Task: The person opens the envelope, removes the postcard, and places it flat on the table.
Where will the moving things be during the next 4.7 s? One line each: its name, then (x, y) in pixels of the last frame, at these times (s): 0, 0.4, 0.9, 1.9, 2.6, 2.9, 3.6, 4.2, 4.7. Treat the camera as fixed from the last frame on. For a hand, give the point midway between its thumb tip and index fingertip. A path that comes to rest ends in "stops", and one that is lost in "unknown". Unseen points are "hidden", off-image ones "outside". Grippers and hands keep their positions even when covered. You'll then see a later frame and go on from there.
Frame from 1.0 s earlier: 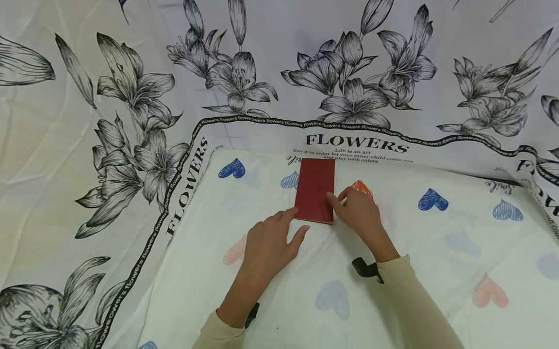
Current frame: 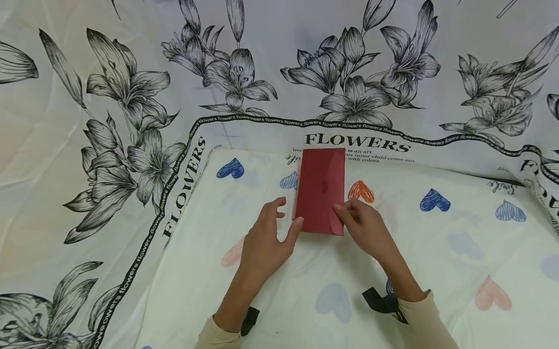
red envelope: (321, 191) (318, 210) (318, 227) (328, 234) (323, 232) (321, 232) (322, 231) (323, 231) (331, 234)
left hand: (288, 211) (295, 211) (298, 213) (312, 228) (306, 225) (303, 225) (299, 223) (300, 226) (308, 229)
right hand: (331, 213) (332, 238) (333, 257) (339, 237) (343, 238) (349, 238) (370, 236) (356, 244) (353, 246)

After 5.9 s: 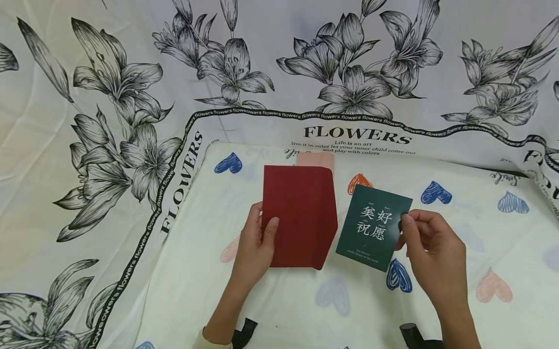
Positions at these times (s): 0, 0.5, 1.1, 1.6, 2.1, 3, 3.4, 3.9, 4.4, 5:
red envelope: (292, 217) (290, 217) (295, 220) (299, 223) (299, 223) (308, 223) (312, 225) (315, 228) (319, 229) (319, 231)
green postcard with four large characters: (374, 228) (389, 215) (381, 209) (374, 208) stops
left hand: (272, 212) (269, 213) (275, 214) (277, 216) (279, 216) (287, 217) (292, 219) (299, 224) (306, 229) (306, 229)
right hand: (401, 218) (414, 204) (401, 195) (391, 193) (388, 197) (353, 210) (341, 222) (337, 228) (337, 230) (333, 231)

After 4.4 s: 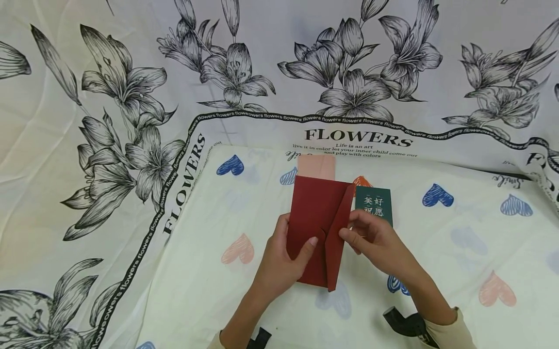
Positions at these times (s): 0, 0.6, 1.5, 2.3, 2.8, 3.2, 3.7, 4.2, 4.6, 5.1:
red envelope: (319, 231) (318, 233) (321, 233) (318, 234) (314, 235) (307, 239) (268, 232) (252, 232) (244, 233) (242, 236)
left hand: (306, 230) (306, 230) (308, 231) (308, 233) (304, 233) (295, 233) (258, 225) (240, 226) (233, 224) (231, 226)
right hand: (337, 231) (332, 233) (332, 227) (327, 227) (323, 228) (321, 236) (333, 233) stops

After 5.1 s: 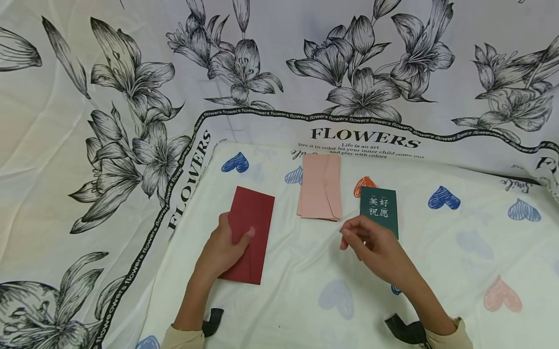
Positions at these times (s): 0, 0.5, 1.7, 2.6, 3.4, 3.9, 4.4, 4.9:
pink envelope: (321, 186) (321, 186) (321, 186) (321, 187) (320, 194) (314, 208) (310, 217) (312, 219)
left hand: (236, 223) (233, 224) (234, 225) (247, 225) (263, 226) (279, 225) (288, 220) (292, 225)
right hand: (338, 235) (337, 235) (344, 207) (333, 202) (336, 220) (331, 238) (324, 251) (328, 237)

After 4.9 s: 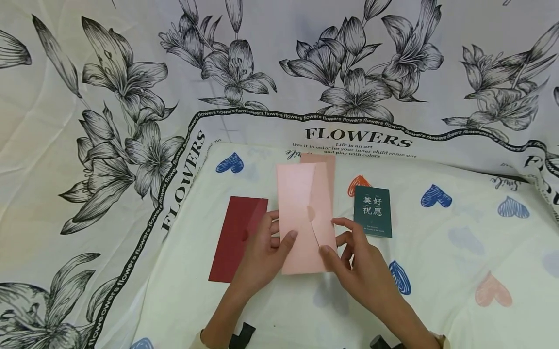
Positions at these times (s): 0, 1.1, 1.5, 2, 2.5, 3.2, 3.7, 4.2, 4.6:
pink envelope: (306, 217) (313, 225) (311, 220) (308, 215) (314, 215) (319, 217) (318, 218) (316, 219) (312, 219)
green postcard with three lines of text: hidden (335, 228) (332, 229) (332, 226) (339, 227) (344, 228) stops
left hand: (286, 224) (297, 232) (291, 228) (289, 225) (294, 229) (299, 230) (297, 230) (294, 230) (292, 229)
right hand: (322, 235) (331, 230) (345, 227) (352, 228) (341, 230) (342, 232) (346, 232) (348, 231) (356, 229)

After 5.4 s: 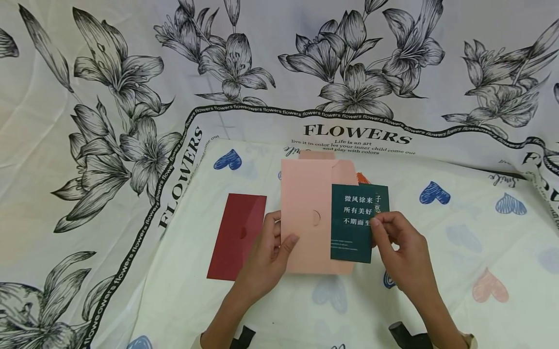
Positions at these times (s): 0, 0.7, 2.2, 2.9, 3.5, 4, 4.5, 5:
pink envelope: (310, 216) (306, 215) (309, 216) (310, 218) (327, 224) (332, 228) (331, 235) (328, 241)
green postcard with three lines of text: (352, 223) (370, 217) (416, 214) stops
left hand: (290, 227) (286, 226) (288, 226) (290, 227) (305, 233) (312, 237) (314, 236) (309, 232)
right hand: (369, 223) (393, 218) (437, 212) (436, 215) (369, 230) (357, 241) (350, 249) (344, 255)

